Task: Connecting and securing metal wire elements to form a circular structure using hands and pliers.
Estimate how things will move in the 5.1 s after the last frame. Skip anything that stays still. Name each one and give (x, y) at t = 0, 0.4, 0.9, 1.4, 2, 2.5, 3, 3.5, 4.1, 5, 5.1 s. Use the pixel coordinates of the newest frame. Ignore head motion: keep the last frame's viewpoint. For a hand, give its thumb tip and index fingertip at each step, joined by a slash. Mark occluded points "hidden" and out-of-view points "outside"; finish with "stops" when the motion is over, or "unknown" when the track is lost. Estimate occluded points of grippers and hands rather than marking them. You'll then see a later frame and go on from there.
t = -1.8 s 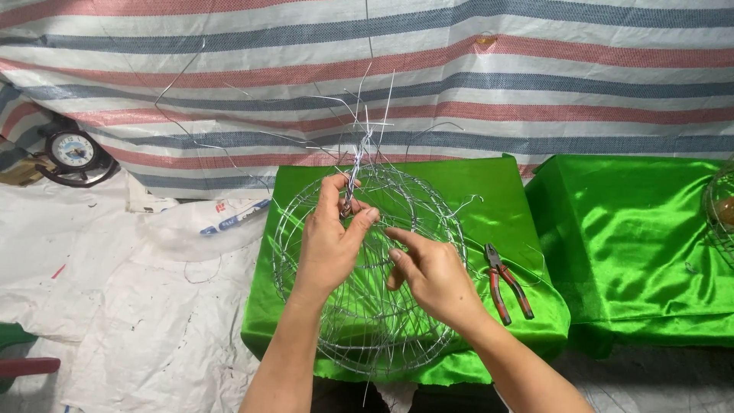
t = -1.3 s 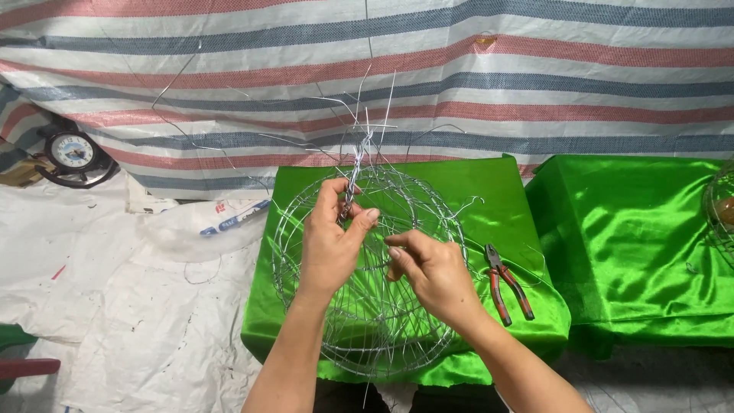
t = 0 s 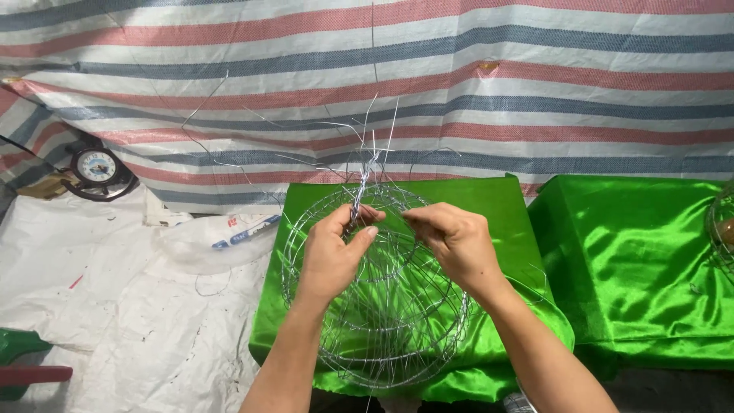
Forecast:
left hand: (373, 235)/(379, 218) (375, 231)/(376, 201) (373, 230)/(373, 199) (374, 226)/(387, 214) (373, 233)/(384, 210) (377, 229)/(381, 218) (380, 226)/(381, 224) (375, 220)/(380, 220) (381, 228)/(379, 208) stops
right hand: (420, 223)/(403, 216) (406, 214)/(395, 211) (396, 224)/(397, 225) (387, 234)/(412, 248) (385, 233)/(412, 247) (427, 224)/(419, 228) (407, 238)/(409, 246) (399, 248)/(414, 256) (411, 257)/(417, 236) (417, 262)/(426, 249) (416, 263)/(425, 250)

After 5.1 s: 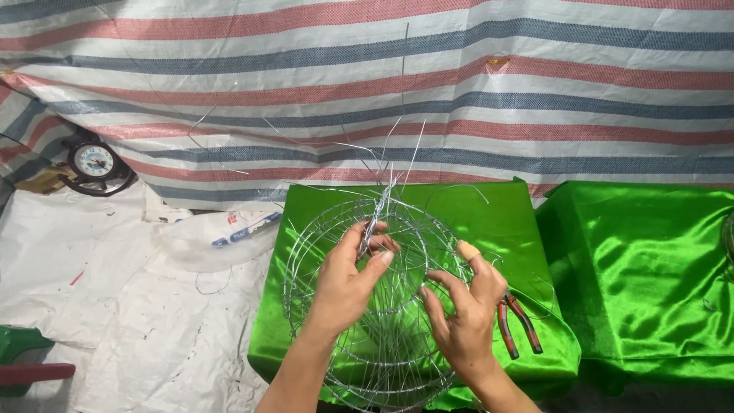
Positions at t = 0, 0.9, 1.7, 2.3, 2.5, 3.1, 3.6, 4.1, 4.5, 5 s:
round wire cage frame: (380, 302) (380, 304) (374, 306) (373, 309) (374, 308) (372, 312) (376, 319) (378, 318) (365, 309) (383, 303)
left hand: (388, 255)/(387, 229) (382, 245)/(385, 256) (370, 255)/(381, 252) (370, 255)/(376, 243) (369, 257)/(375, 246) (370, 256)/(378, 239) (368, 263)/(376, 240) (371, 261)/(387, 251) (359, 235)/(367, 229) (371, 217)/(374, 233)
right hand: (422, 286)/(432, 273) (406, 289)/(411, 270) (401, 279)/(400, 270) (398, 270)/(385, 246) (379, 271)/(388, 259) (394, 297)/(398, 303) (393, 310)/(390, 289) (375, 244)/(383, 240) (466, 268)/(465, 262) (539, 351)/(539, 341)

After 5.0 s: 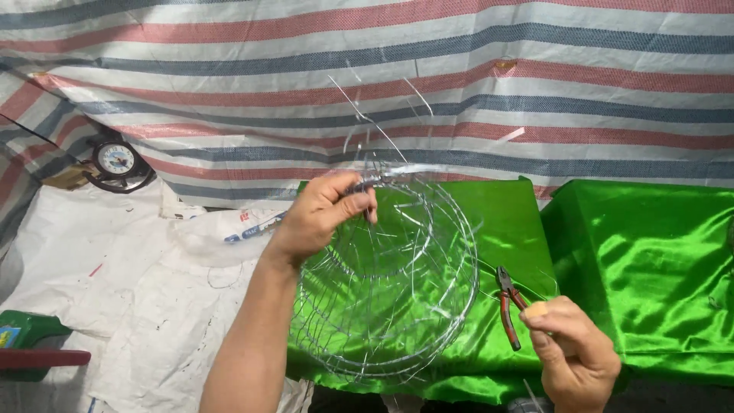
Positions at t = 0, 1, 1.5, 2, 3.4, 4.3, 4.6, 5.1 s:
round wire cage frame: (382, 279) (368, 280) (364, 280) (357, 286) (354, 292) (350, 289) (354, 285) (358, 286)
left hand: (371, 197)/(375, 212) (382, 219)/(382, 231) (379, 220)/(387, 226) (352, 242)/(356, 241) (344, 244)/(348, 241) (345, 230)/(346, 200) (351, 255)/(341, 210) (349, 262)/(341, 225)
right hand: (531, 329)/(530, 318) (400, 240)/(406, 273) (412, 301)/(414, 279) (394, 298)/(399, 300) (360, 284)/(371, 278) (388, 306)/(392, 296) (401, 310)/(402, 300) (376, 344)/(378, 335)

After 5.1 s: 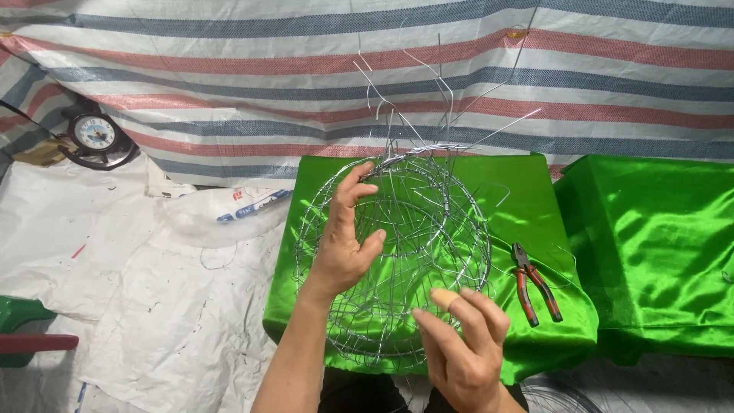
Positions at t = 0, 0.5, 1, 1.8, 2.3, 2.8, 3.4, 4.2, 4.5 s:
left hand: (380, 233)/(376, 190) (402, 271)/(388, 203) (392, 266)/(385, 216) (380, 283)/(373, 238) (397, 262)/(381, 261) (384, 246)/(374, 228) (385, 246)/(380, 232) (400, 258)/(374, 226) (396, 255)/(381, 233)
right hand: (415, 321)/(417, 310) (411, 318)/(410, 306) (410, 320)/(413, 308) (402, 326)/(410, 308) (401, 323)/(409, 305) (399, 323)/(406, 304) (402, 311)/(416, 281) stops

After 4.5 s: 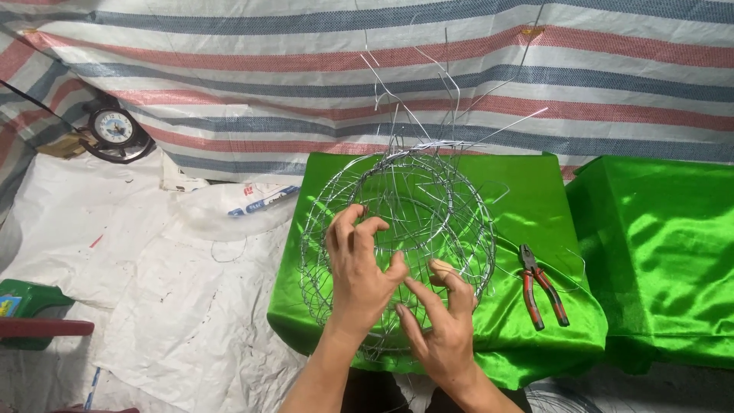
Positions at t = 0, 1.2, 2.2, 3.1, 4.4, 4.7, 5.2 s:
left hand: (396, 250)/(380, 228) (398, 240)/(374, 229) (388, 235)/(383, 226) (377, 238)/(370, 226) (392, 225)/(388, 211) (393, 235)/(375, 206) (385, 238)/(372, 214)
right hand: (398, 305)/(411, 278) (396, 305)/(405, 276) (406, 277)/(407, 246) (453, 365)/(444, 348) (454, 314)/(454, 302) (428, 311)/(422, 298) (421, 311)/(414, 292)

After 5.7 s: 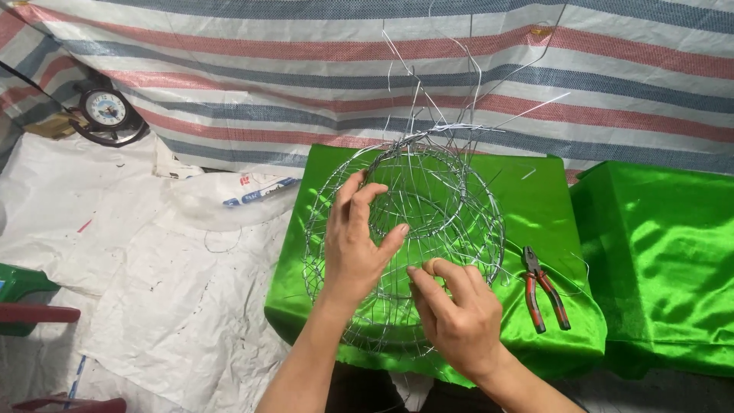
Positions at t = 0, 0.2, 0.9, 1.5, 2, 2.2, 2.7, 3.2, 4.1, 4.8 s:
red and black pliers: (539, 283) (539, 283) (539, 283) (539, 283) (538, 278) (564, 280) (521, 358) (418, 313) (411, 305) (412, 310)
left hand: (407, 226)/(382, 191) (405, 226)/(382, 199) (409, 224)/(386, 206) stops
right hand: (413, 277)/(414, 269) (415, 283)/(414, 272) (398, 310)/(410, 240) (521, 322)/(508, 310) (533, 302)/(542, 301) (573, 299)/(576, 302) outside (431, 384)/(432, 364) (402, 363)/(399, 337) (406, 373)/(390, 325)

